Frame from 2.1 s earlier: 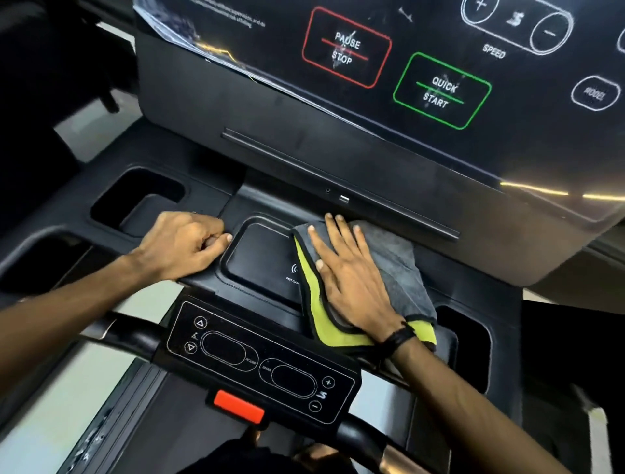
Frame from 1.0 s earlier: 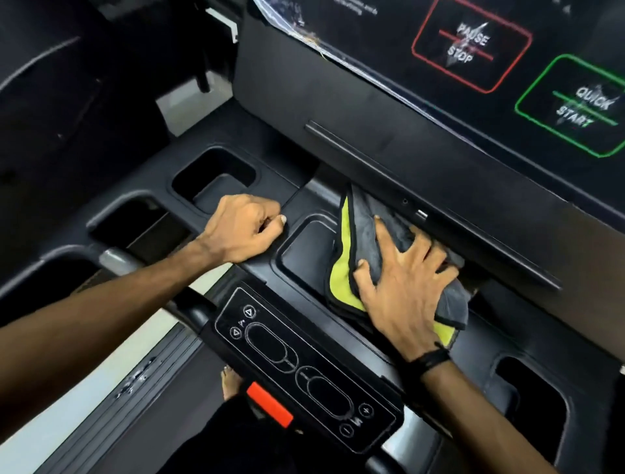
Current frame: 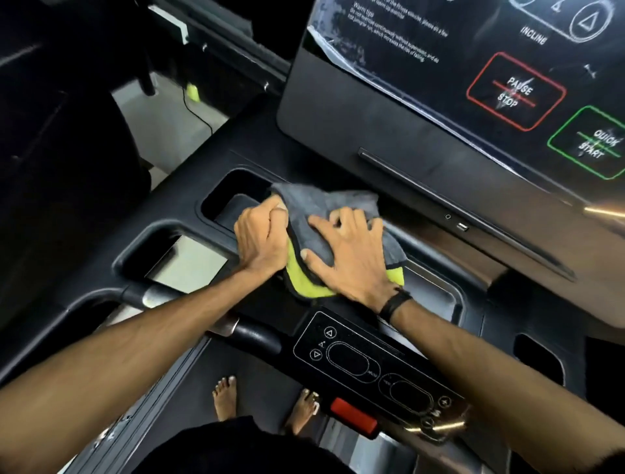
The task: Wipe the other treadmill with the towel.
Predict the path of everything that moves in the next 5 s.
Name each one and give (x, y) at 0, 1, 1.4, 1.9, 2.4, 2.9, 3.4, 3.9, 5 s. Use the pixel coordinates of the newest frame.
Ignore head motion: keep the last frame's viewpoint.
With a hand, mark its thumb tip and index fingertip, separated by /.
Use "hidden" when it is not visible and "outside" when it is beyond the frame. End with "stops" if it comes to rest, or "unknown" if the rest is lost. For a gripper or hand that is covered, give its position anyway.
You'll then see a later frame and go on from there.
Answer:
grey and lime-green towel: (334, 240) (353, 264) (405, 296) (431, 309) (373, 281) (360, 270) (353, 266) (389, 286) (399, 294)
left hand: (275, 209)/(277, 227) (282, 211)/(284, 230) (282, 216)/(286, 231) (281, 214)/(283, 231) (284, 214)/(283, 232) (281, 212)/(282, 230) (281, 212)/(284, 229) (296, 218)/(289, 234) (306, 226)/(300, 244)
right hand: (304, 249)/(313, 221) (311, 283)/(312, 249) (364, 316)/(351, 291) (397, 327)/(389, 298) (341, 298)/(333, 278) (336, 300)/(331, 276) (314, 288)/(314, 263) (344, 305)/(340, 284) (356, 306)/(356, 281)

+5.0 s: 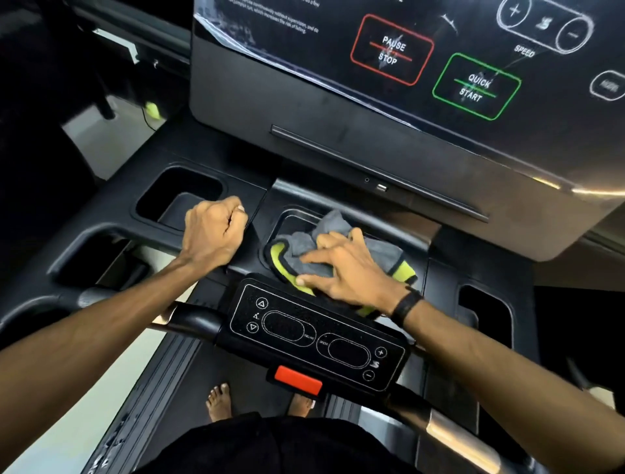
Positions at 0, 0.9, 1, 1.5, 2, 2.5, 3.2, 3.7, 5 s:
grey and lime-green towel: (338, 261) (426, 307) (433, 307) (295, 242) (397, 271) (346, 226) (270, 224) (234, 239) (196, 198)
left hand: (236, 208)/(233, 226) (237, 210)/(232, 230) (237, 210)/(232, 230) (222, 200)/(224, 219) (238, 210)/(233, 228) (229, 202)/(225, 223) (112, 206)/(122, 229) (73, 199)/(86, 226) (28, 187)/(57, 220)
right hand: (296, 278)/(299, 256) (389, 312)/(394, 294) (399, 312)/(401, 292) (253, 267)/(263, 251) (355, 279)/(362, 265) (294, 220)/(306, 209) (220, 235)/(233, 221) (174, 235)/(196, 223) (140, 168)/(195, 204)

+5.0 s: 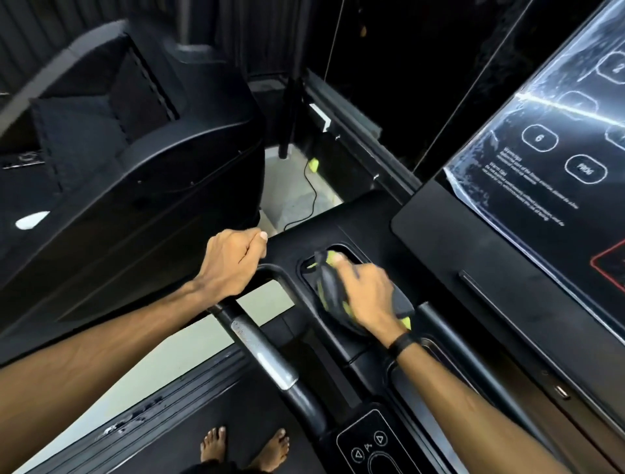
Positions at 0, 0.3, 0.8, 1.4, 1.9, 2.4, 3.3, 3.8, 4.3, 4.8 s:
grey and lime-green towel: (357, 291) (370, 317) (300, 271) (338, 320) (380, 247) (379, 243) (355, 215) (384, 210) (382, 213) (347, 221)
left hand: (260, 231)/(258, 259) (240, 215)/(240, 242) (229, 210)/(229, 235) (270, 212)/(257, 233) (285, 236)/(266, 241) (282, 235)/(265, 240) (281, 231)/(266, 240) (281, 230)/(266, 238) (281, 227)/(266, 235) (273, 216)/(270, 226)
right hand: (335, 251)/(349, 291) (336, 333)/(354, 320) (270, 256)/(288, 254) (305, 325)/(318, 312) (364, 226)/(379, 235) (361, 219)/(382, 229) (340, 209)/(358, 207) (372, 199)/(393, 202) (363, 198)/(389, 199) (326, 211)/(339, 207)

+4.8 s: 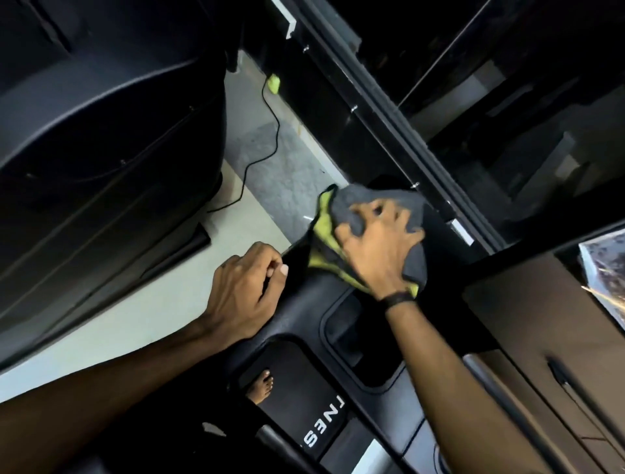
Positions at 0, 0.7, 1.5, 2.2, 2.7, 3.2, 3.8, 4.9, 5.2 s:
grey and lime-green towel: (369, 237) (375, 208) (355, 197) (300, 249) (362, 229) (349, 278) (353, 381) (209, 373) (227, 307)
left hand: (281, 263)/(274, 267) (278, 259)/(272, 240) (242, 241)/(239, 228) (217, 238)/(220, 243) (219, 254)/(216, 267) (185, 288)/(177, 314) (152, 392)/(164, 401) (7, 377)/(49, 386) (14, 380)/(57, 386)
right hand: (343, 226)/(355, 213) (351, 196)/(369, 193) (312, 209)/(331, 207) (260, 244)/(279, 246) (331, 217)/(351, 211) (319, 263)/(342, 256) (313, 385)/(321, 354) (166, 358)/(195, 340) (170, 302)/(201, 295)

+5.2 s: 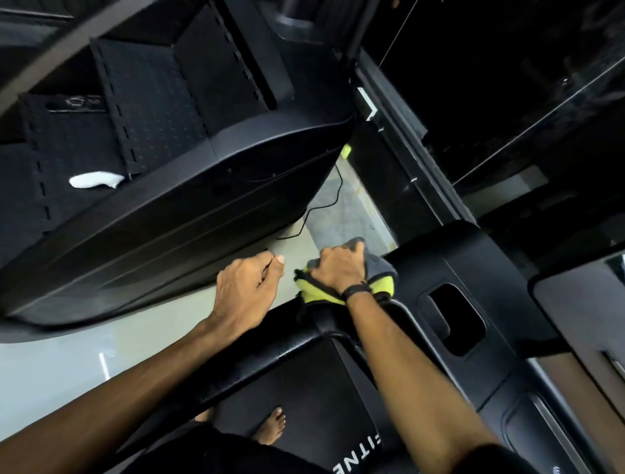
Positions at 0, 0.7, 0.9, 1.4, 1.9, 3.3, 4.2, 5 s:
grey and lime-green towel: (346, 277) (348, 281) (328, 323) (356, 308) (374, 370) (368, 362) (397, 394) (415, 414)
left hand: (279, 255)/(276, 276) (277, 266)/(274, 289) (285, 260)/(284, 281) (319, 273)/(310, 292) (337, 278)/(328, 295) (350, 307)/(328, 285) (340, 313)/(333, 304) (339, 311)/(336, 302)
right hand: (311, 262)/(326, 266) (311, 268)/(326, 274) (297, 306)/(313, 306) (333, 276)/(348, 273) (330, 395)/(373, 338) (345, 377)/(362, 345) (377, 401)/(406, 385) (388, 429)/(422, 402)

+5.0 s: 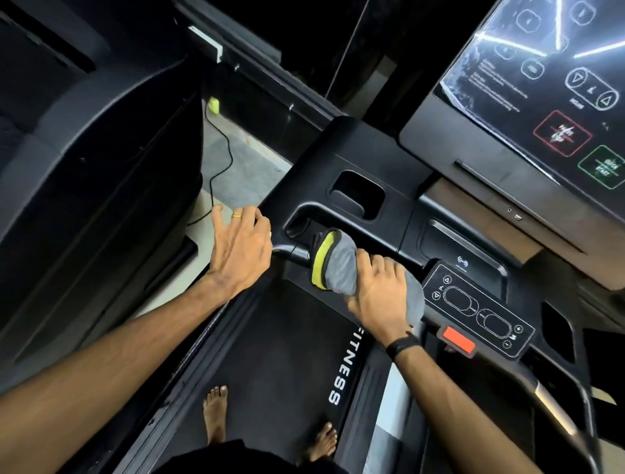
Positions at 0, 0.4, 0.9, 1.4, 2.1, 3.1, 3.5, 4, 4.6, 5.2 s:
grey and lime-green towel: (359, 276) (359, 272) (402, 293) (430, 306) (450, 318) (529, 363) (415, 302) (511, 363) (546, 399) (569, 406)
left hand: (265, 232)/(260, 227) (268, 233)/(262, 231) (345, 226)/(338, 234) (377, 260)/(373, 260) (378, 265)/(363, 279) (375, 263)/(363, 276) (360, 269)/(355, 280) (387, 266)/(371, 266) (516, 317)/(509, 284) (563, 400)/(536, 370)
right hand: (346, 297)/(360, 264) (350, 293)/(363, 265) (402, 317)/(408, 258) (426, 333)/(433, 276) (438, 347)/(468, 296) (514, 382)/(546, 358) (401, 324)/(430, 275) (500, 395)/(527, 347) (559, 415)/(540, 364) (573, 420)/(560, 371)

